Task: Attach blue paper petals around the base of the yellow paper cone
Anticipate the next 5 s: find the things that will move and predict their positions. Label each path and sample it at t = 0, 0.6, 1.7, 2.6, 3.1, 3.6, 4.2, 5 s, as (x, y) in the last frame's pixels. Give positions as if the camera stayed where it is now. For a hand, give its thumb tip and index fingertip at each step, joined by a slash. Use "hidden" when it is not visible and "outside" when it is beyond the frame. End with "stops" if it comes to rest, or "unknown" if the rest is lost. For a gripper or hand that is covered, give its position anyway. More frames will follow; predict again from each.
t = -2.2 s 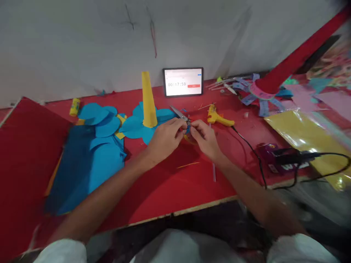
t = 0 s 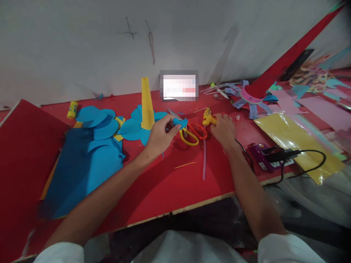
yellow hot glue gun: (209, 118) (224, 108) (189, 134) stops
small blue paper heart: (180, 123) (181, 123) (172, 120) stops
left hand: (181, 125)/(177, 128) (180, 125)/(177, 127) (170, 121)/(169, 125) (170, 121)/(169, 124) (168, 121)/(168, 124) (169, 121)/(169, 124) (169, 121)/(168, 122) (169, 121)/(168, 120)
right hand: (215, 125)/(214, 117) (223, 117)/(225, 111) (187, 135)/(188, 135) (188, 135)/(191, 136) stops

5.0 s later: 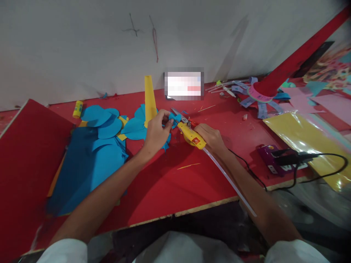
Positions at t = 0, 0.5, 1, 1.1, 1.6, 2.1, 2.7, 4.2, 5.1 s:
yellow hot glue gun: (192, 136) (204, 128) (228, 123) (230, 126) stops
small blue paper heart: (175, 119) (175, 120) (176, 118) (176, 118) (181, 124) (180, 119) (176, 123) (184, 142) hidden
large blue paper petal: (97, 115) (97, 115) (97, 115) (97, 115) (97, 115) (97, 115) (97, 115) (100, 117) (116, 126)
left hand: (172, 121)/(171, 120) (172, 120)/(170, 120) (173, 118)/(168, 122) (172, 118)/(168, 122) (177, 125)/(175, 131) (177, 127)/(176, 131) (174, 120)/(170, 122) (107, 128)/(101, 125) (111, 128)/(88, 111)
right hand: (192, 136)/(194, 137) (204, 130)/(203, 128) (234, 128)/(237, 120) (237, 124)/(238, 120) (181, 121)/(183, 130) (185, 124)/(184, 129) (181, 126)/(180, 128) (181, 143)/(186, 143) (174, 141)/(175, 147)

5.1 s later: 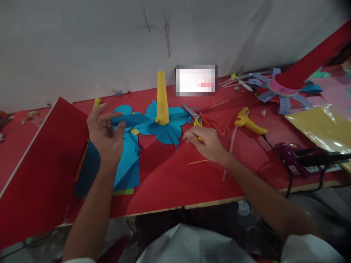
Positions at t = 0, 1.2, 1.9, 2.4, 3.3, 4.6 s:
large blue paper petal: (131, 120) (173, 152) (173, 150) (167, 139) (169, 136) (164, 132)
left hand: (127, 121)/(108, 106) (170, 144)/(168, 150) (170, 145)/(162, 148) (162, 136)/(155, 129) (166, 139)/(160, 133) (159, 138)/(151, 132)
right hand: (186, 135)/(186, 141) (182, 146)/(168, 138) (178, 148)/(161, 143) (182, 141)/(178, 137) (177, 141)/(178, 134) (192, 129)/(190, 124)

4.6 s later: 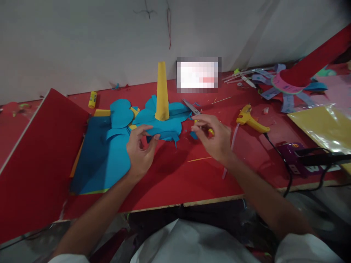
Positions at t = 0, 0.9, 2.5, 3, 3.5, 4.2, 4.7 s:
yellow hot glue gun: (249, 119) (249, 119) (245, 117) (255, 112) (205, 162) stops
small blue paper heart: (194, 135) (195, 134) (188, 146) stops
large blue paper petal: (163, 129) (154, 122) (154, 124) stops
left hand: (158, 134)/(150, 128) (150, 129)/(142, 123) (151, 129)/(145, 124) stops
right hand: (194, 126)/(192, 120) (200, 129)/(194, 131) (257, 122)/(257, 118) (253, 122)/(255, 116) (224, 159)/(211, 156) (225, 158)/(216, 160) (223, 158)/(215, 159)

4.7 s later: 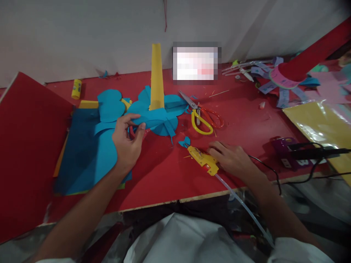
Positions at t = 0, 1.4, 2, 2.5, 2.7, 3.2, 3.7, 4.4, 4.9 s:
yellow hot glue gun: (203, 160) (208, 159) (217, 148) (244, 118) (240, 119) stops
right hand: (220, 154)/(211, 155) (226, 154)/(211, 151) (234, 150)/(219, 140) (250, 124)/(247, 112) (234, 129)/(231, 127) (196, 143)/(195, 143) (194, 139)/(191, 136) (194, 140)/(193, 141) (193, 139)/(193, 142)

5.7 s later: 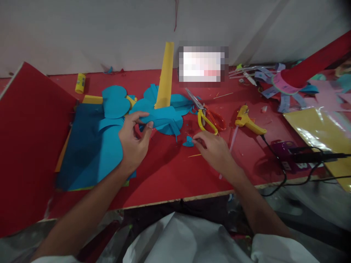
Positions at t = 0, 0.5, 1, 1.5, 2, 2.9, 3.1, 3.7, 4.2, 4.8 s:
small blue paper heart: (188, 142) (188, 141) (184, 142) (169, 129) (169, 126) (169, 125) (168, 124) (164, 123) (167, 123) (168, 123)
large blue paper petal: (157, 116) (158, 116) (164, 119) (165, 121) (165, 121) (164, 120) (165, 119) (163, 119) (168, 119) (168, 119)
left hand: (152, 122)/(148, 116) (153, 123)/(148, 116) (157, 124)/(152, 116) (163, 128)/(159, 119) (163, 129)/(160, 121) (165, 130)/(160, 121) (164, 129)/(159, 120) (159, 122)/(151, 114) (164, 126)/(157, 117) (163, 126)/(156, 117)
right hand: (195, 141)/(194, 144) (192, 146)/(191, 148) (190, 141)/(191, 144) (173, 131)/(176, 133) (174, 127)/(176, 128) (173, 125)/(175, 126) (172, 120)/(180, 119) (173, 118)/(180, 109) (170, 123)/(180, 108) (174, 121)/(181, 108)

